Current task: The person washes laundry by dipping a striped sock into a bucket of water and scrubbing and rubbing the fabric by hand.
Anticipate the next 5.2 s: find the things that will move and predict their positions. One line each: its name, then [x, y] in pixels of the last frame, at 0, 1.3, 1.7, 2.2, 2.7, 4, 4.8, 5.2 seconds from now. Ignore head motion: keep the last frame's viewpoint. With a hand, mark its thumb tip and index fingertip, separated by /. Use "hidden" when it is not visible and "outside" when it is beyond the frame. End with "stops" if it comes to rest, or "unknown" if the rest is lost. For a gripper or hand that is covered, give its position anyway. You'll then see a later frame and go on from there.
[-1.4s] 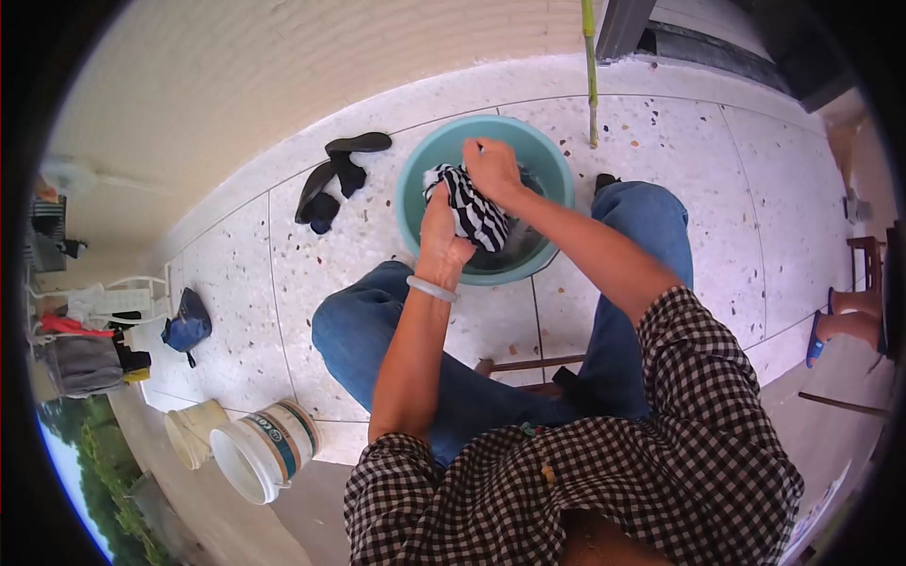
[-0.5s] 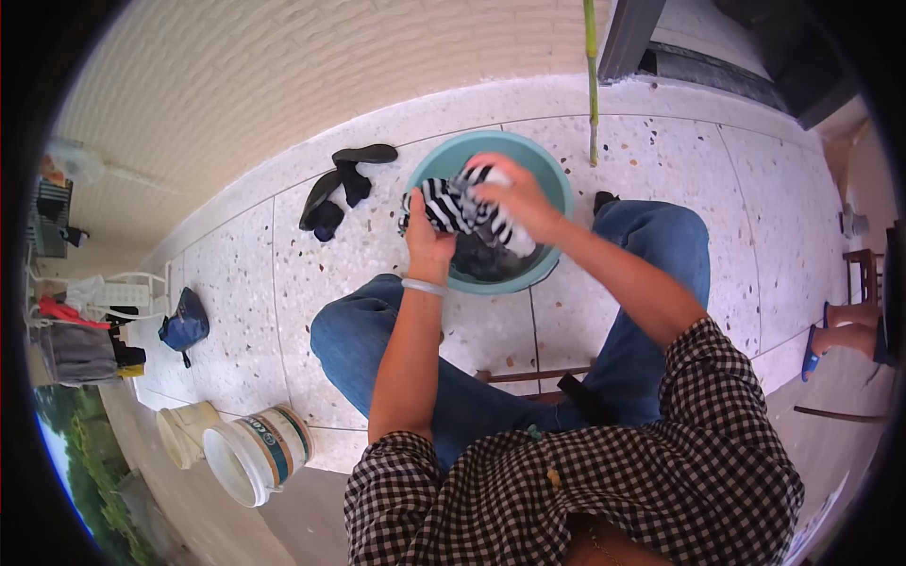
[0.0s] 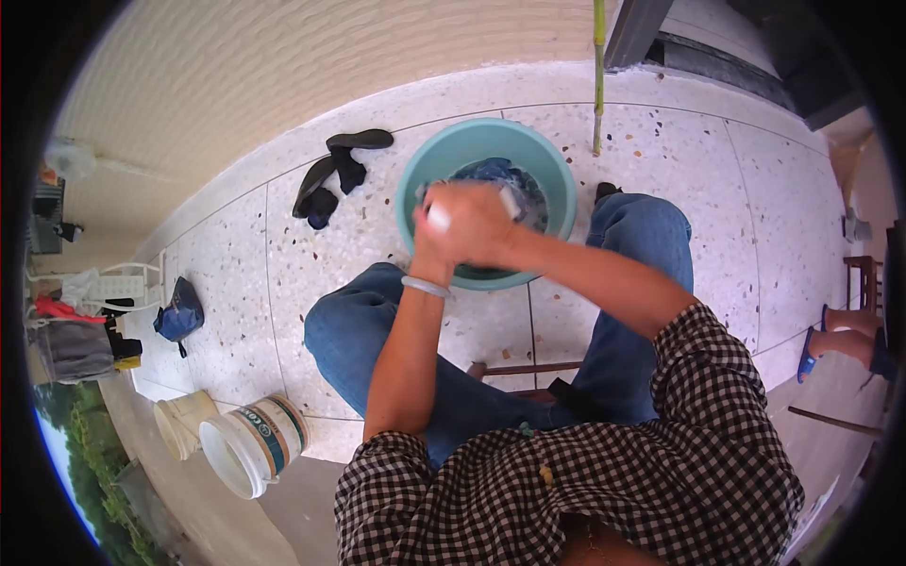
black-and-white striped sock: [467, 212] [467, 232] [471, 164] [461, 206] [475, 219] [481, 218] [463, 187] [460, 181]
left hand: [441, 191]/[461, 187] [414, 165]/[411, 164] [413, 171]/[408, 169] [411, 170]/[407, 171] [417, 154]/[419, 161] [446, 161]/[443, 159] [476, 175]/[456, 132] [428, 150]/[443, 140]
right hand: [421, 214]/[437, 207] [489, 232]/[482, 222] [474, 121]/[473, 117] [470, 198]/[463, 183] [474, 203]/[465, 196] [491, 231]/[482, 208] [449, 142]/[432, 141] [483, 163]/[467, 138]

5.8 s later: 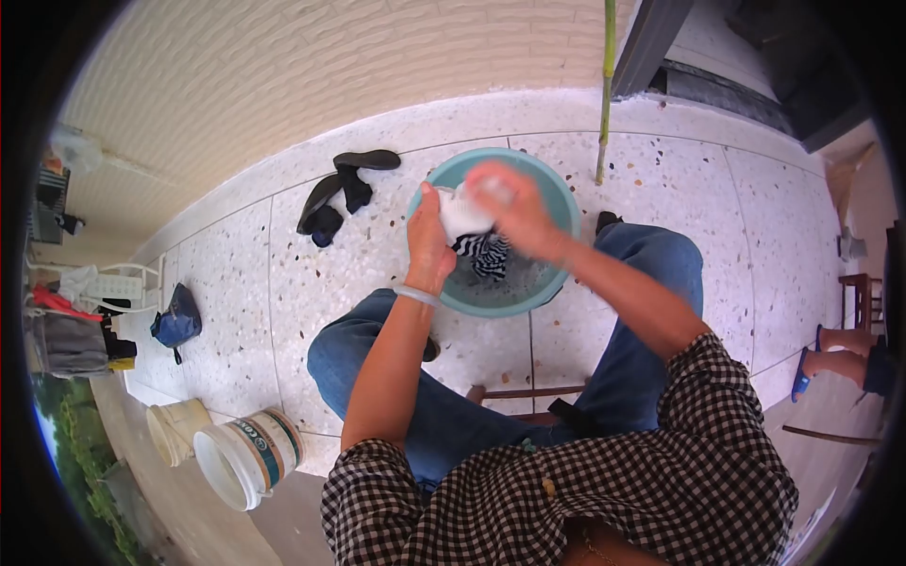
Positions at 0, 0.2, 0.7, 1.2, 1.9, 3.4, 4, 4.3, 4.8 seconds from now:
black-and-white striped sock: [474, 233] [484, 260] [482, 217] [502, 209] [526, 212] [489, 243] [504, 239] [488, 232] [483, 248]
left hand: [426, 186]/[454, 187] [450, 199]/[474, 201] [445, 172]/[468, 169] [479, 220]/[476, 196] [499, 255]/[506, 239] [465, 197]/[482, 197] [504, 210]/[506, 200] [448, 193]/[463, 202] [455, 182]/[478, 187]
right hand: [475, 190]/[471, 193] [448, 216]/[462, 228] [491, 136]/[490, 161] [502, 161]/[501, 157] [520, 148]/[502, 148] [454, 181]/[465, 191] [482, 142]/[487, 171] [491, 168]/[498, 176] [443, 169]/[467, 189]

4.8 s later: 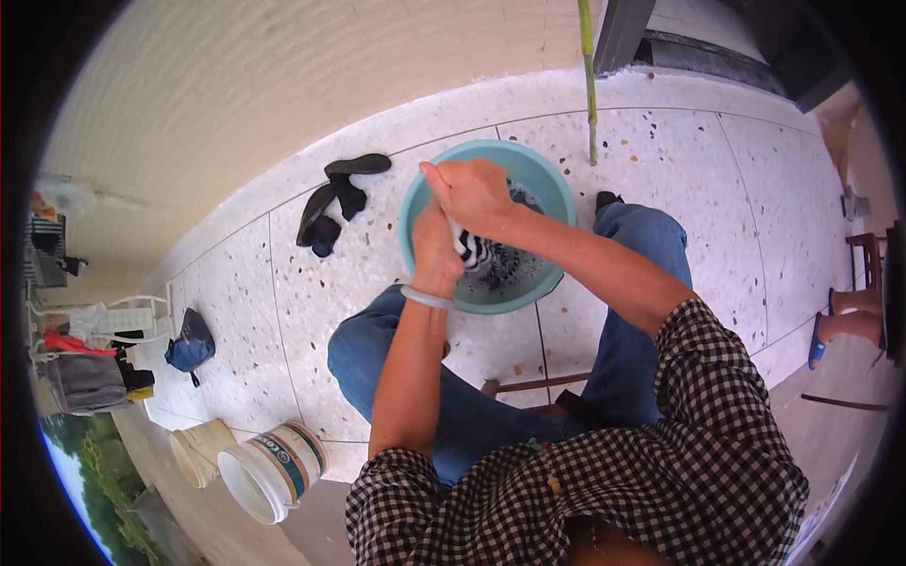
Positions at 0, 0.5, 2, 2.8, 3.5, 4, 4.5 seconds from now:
black-and-white striped sock: [473, 246] [432, 229] [446, 235] [494, 261] [483, 249] [465, 230] [457, 236]
left hand: [437, 182]/[462, 184] [378, 178]/[390, 184] [368, 180]/[405, 187] [450, 194]/[468, 196] [474, 206]/[468, 208] [437, 199]/[451, 205] [425, 205]/[441, 207]
right hand: [422, 172]/[450, 188] [457, 268]/[449, 248] [456, 204]/[456, 205] [443, 175]/[457, 185] [587, 196]/[593, 194] [552, 259]/[552, 249] [558, 265]/[561, 259]

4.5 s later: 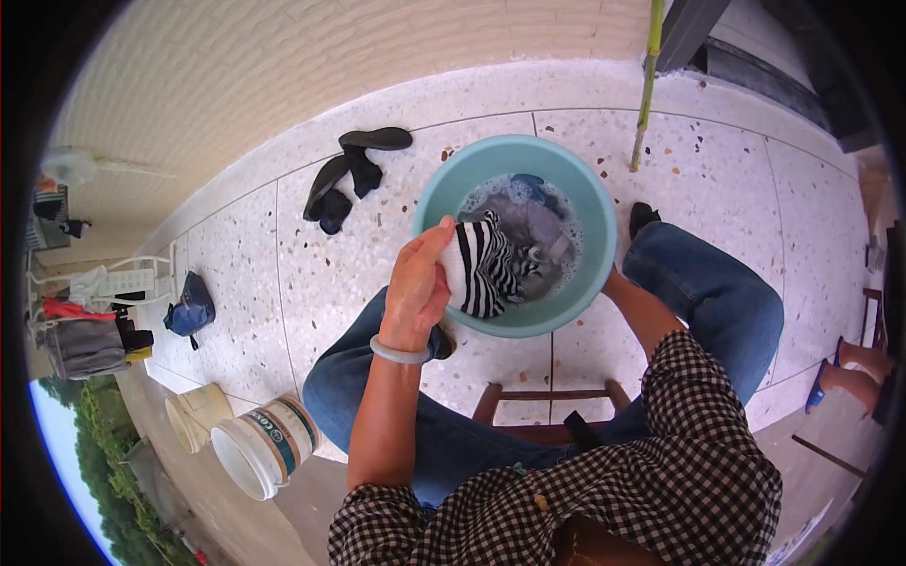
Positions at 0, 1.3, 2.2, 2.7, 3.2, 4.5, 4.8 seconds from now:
black-and-white striped sock: [481, 265] [483, 285] [522, 289] [522, 252] [449, 264] [533, 246] [490, 269]
left hand: [446, 222]/[465, 226] [439, 223]/[451, 230] [456, 209]/[474, 215] [480, 204]/[498, 207] [383, 199]/[398, 208] [521, 273]/[520, 251] [456, 230]/[467, 216]
right hand: [581, 277]/[585, 270] [496, 233]/[506, 241] [436, 268]/[461, 268] [529, 139]/[531, 179] [498, 257]/[489, 232] [550, 132]/[546, 168] [505, 274]/[492, 234]

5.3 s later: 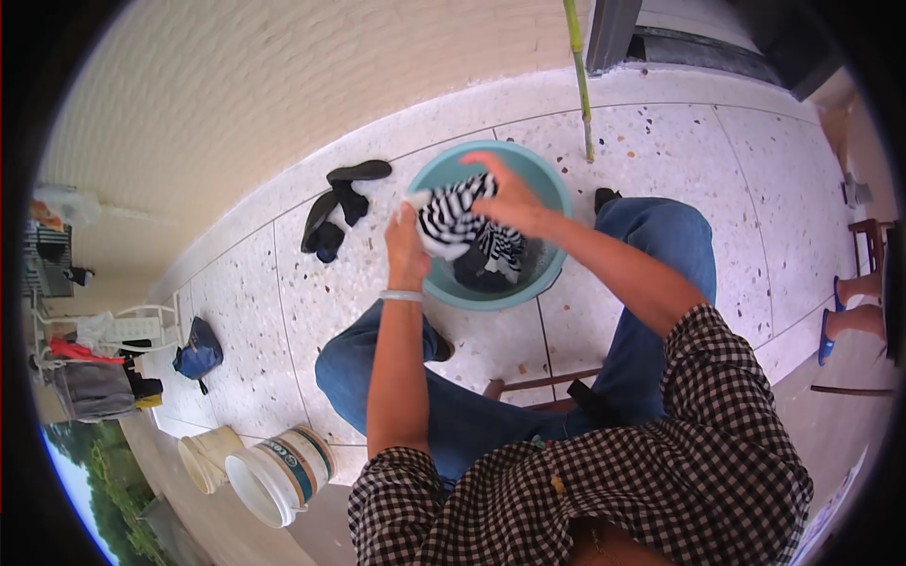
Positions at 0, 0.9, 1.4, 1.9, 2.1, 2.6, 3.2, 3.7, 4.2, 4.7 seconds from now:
black-and-white striped sock: [464, 219] [491, 238] [466, 229] [487, 249] [488, 221] [502, 248] [473, 229] [493, 247] [486, 261] [484, 248]
left hand: [406, 202]/[421, 198] [422, 202]/[415, 196] [448, 218]/[461, 231] [465, 214]/[479, 217] [451, 191]/[460, 197] [425, 188]/[418, 182] [416, 187]/[422, 188] [420, 188]/[418, 189] [425, 195]/[422, 194] [432, 195]/[431, 195]
right hand: [474, 210]/[466, 173] [503, 277]/[483, 262] [465, 229]/[452, 215] [466, 194]/[474, 207] [483, 175]/[491, 186] [501, 265]/[497, 252] [469, 184]/[466, 167] [512, 258]/[510, 245] [512, 286]/[512, 275] [498, 255]/[495, 243]

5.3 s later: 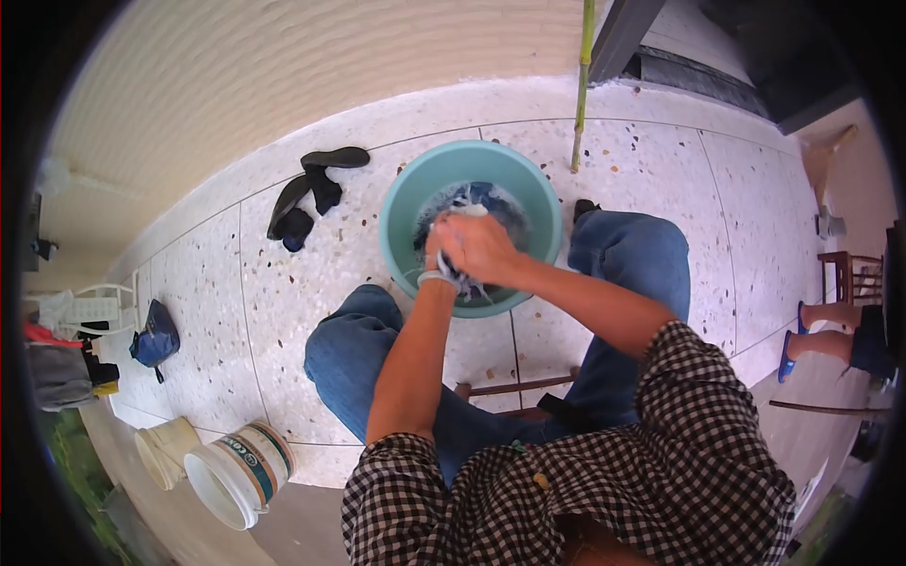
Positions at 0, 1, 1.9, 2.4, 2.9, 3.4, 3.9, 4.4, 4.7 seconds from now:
black-and-white striped sock: [464, 255] [463, 239] [482, 237] [467, 233] [462, 242] stops
left hand: [444, 210]/[465, 204] [401, 169]/[425, 185] [458, 199]/[462, 181] [441, 197]/[449, 180] [431, 190]/[442, 184] [432, 192]/[442, 185] [436, 192]/[443, 183] stops
right hand: [442, 230]/[452, 234] [465, 206]/[462, 198] [472, 181]/[455, 180] [463, 172]/[461, 161] [459, 202]/[462, 191] [461, 196]/[461, 192] [459, 207]/[454, 195] [469, 190]/[470, 185] [462, 200]/[463, 199]

